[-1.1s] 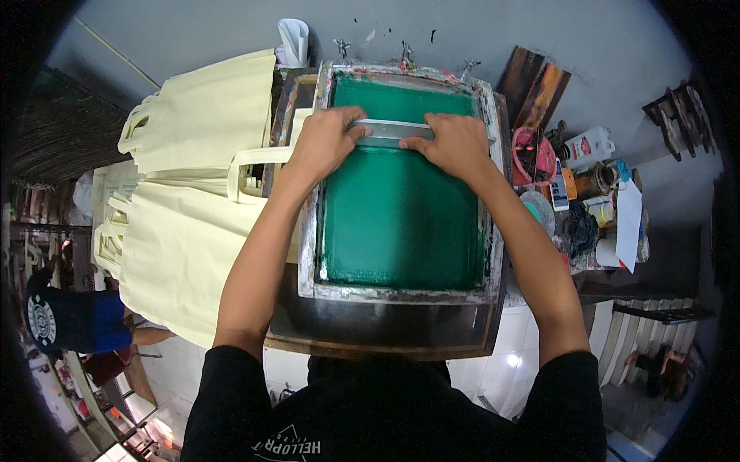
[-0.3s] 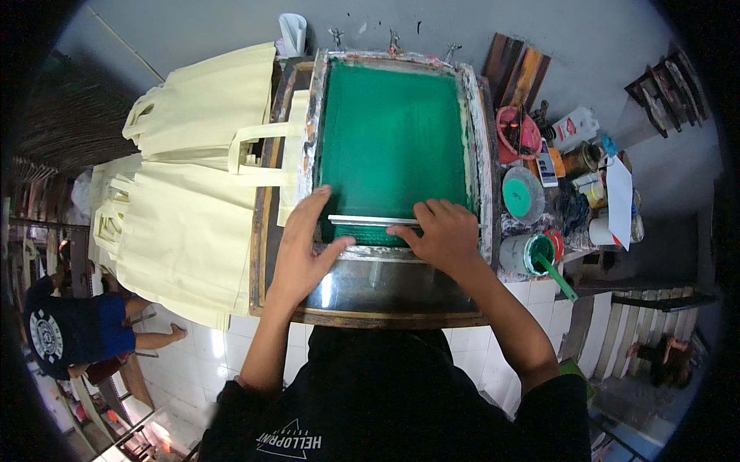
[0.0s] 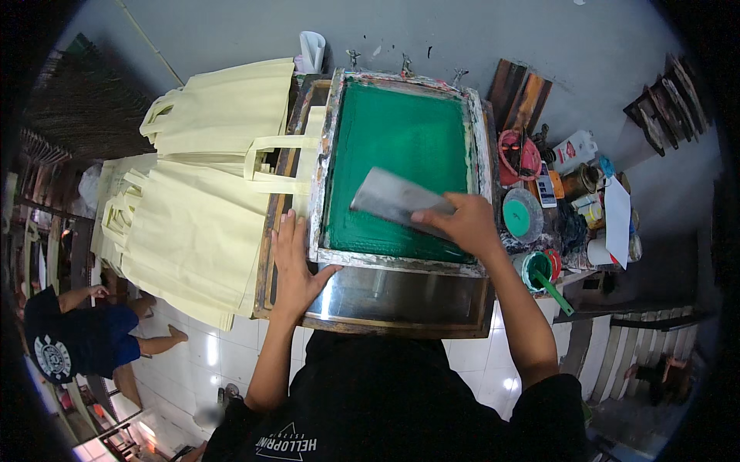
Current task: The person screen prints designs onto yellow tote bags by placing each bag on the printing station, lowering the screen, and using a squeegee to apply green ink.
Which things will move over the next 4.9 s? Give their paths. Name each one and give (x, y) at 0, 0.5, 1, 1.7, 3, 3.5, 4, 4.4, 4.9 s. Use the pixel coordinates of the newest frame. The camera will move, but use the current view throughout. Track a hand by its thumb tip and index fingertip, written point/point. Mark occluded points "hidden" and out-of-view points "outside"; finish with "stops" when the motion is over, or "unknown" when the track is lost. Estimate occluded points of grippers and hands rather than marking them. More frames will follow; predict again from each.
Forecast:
metal squeegee with green-inked blade: (405, 203) (519, 39) outside outside outside outside hidden hidden hidden
green printing screen in white frame: (399, 169) (414, 124) (423, 42) (451, 29) (435, 30) (423, 29) (426, 20) (421, 20) (426, 25)
pale yellow tote bag: (308, 164) (308, 164) (392, 167) (149, 212) hidden hidden hidden hidden hidden
pale yellow tote bag: hidden hidden hidden hidden (354, 187) (363, 188) (374, 185) (379, 183) (380, 182)
left hand: (336, 267)/(302, 218) (331, 180)/(226, 120) (317, 177)/(298, 160) (167, 184)/(156, 170) (438, 261)/(443, 249) (430, 138)/(432, 130) (458, 147)/(457, 120) (471, 178)/(453, 135) (476, 178)/(454, 132)
right hand: (417, 216)/(440, 209) (533, 33)/(542, 45) unknown

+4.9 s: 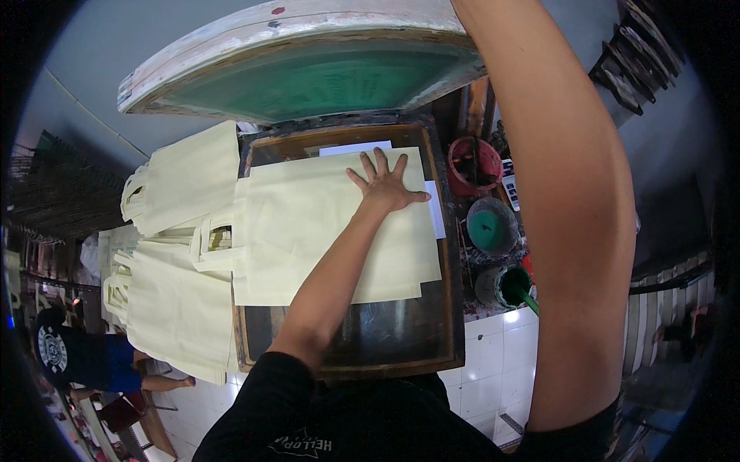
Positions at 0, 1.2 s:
green printing screen in white frame: (310, 69) (330, 227)
pale yellow tote bag: (333, 228) (235, 253)
left hand: (429, 201)/(400, 157) (321, 349)/(330, 328)
right hand: outside (339, 275)/(379, 269)

